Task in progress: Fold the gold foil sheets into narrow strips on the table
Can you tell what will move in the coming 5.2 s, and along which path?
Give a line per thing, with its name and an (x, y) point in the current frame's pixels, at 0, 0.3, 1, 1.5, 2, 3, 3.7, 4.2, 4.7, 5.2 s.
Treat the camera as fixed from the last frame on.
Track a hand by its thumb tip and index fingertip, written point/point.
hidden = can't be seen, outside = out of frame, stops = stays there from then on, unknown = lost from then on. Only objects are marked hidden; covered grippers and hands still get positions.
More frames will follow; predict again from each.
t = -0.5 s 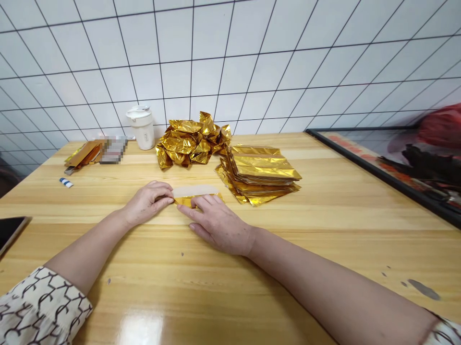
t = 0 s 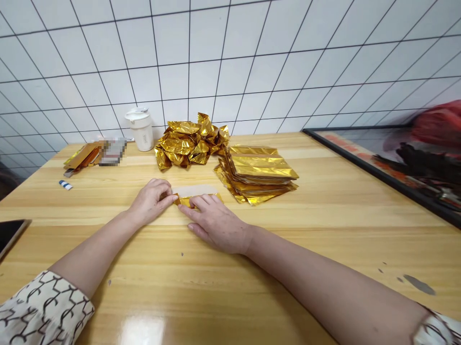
left hand: (176, 196)/(169, 200) (174, 196)/(169, 198) (169, 194)/(166, 196) (171, 194)/(177, 195) (173, 200)/(184, 201) (180, 206)/(183, 202) (193, 215)/(195, 211) (205, 225)/(205, 208) stops
right hand: (187, 224)/(177, 209) (187, 224)/(178, 208) (188, 224)/(181, 212) (187, 224)/(180, 212) (187, 225)/(177, 209) (206, 199)/(197, 198) (209, 200)/(199, 195) (207, 193)/(200, 193) (209, 191)/(202, 191) (211, 190)/(202, 189)

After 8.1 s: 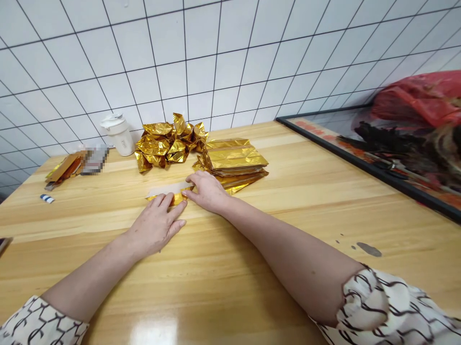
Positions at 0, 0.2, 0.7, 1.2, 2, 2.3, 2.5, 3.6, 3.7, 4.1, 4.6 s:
left hand: (184, 219)/(186, 204) (183, 219)/(185, 203) (183, 220)/(185, 203) (185, 220)/(187, 204) (187, 222)/(188, 203) (173, 207)/(177, 193) (161, 201)/(166, 200) (164, 205)/(166, 201) (165, 205)/(165, 201) (166, 207)/(165, 201) (168, 208)/(165, 201)
right hand: (182, 190)/(184, 182) (183, 187)/(185, 181) (190, 185)/(186, 182) (185, 189)/(185, 181) (186, 194)/(185, 197) (186, 193)/(185, 196) (186, 193)/(186, 196) (185, 202)/(186, 197) stops

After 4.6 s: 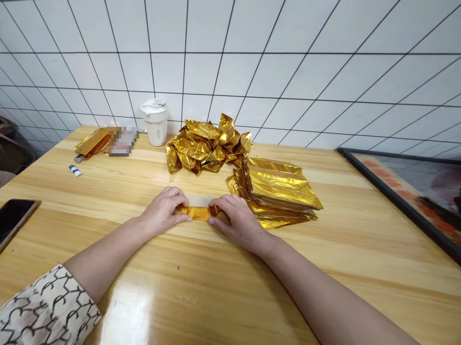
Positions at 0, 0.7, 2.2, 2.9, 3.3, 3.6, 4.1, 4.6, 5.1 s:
left hand: (189, 217)/(187, 209) (187, 215)/(187, 210) (184, 212)/(189, 211) (187, 215)/(190, 210) (188, 217)/(189, 210) (188, 216)/(189, 210) (184, 207)/(190, 209) (182, 205)/(186, 196) (182, 205)/(185, 198)
right hand: (208, 215)/(209, 212) (208, 215)/(207, 209) (209, 217)/(203, 209) (209, 217)/(204, 211) (210, 212)/(205, 207) (210, 214)/(204, 207) (211, 211)/(205, 208) (211, 208)/(208, 198) (211, 208)/(207, 195)

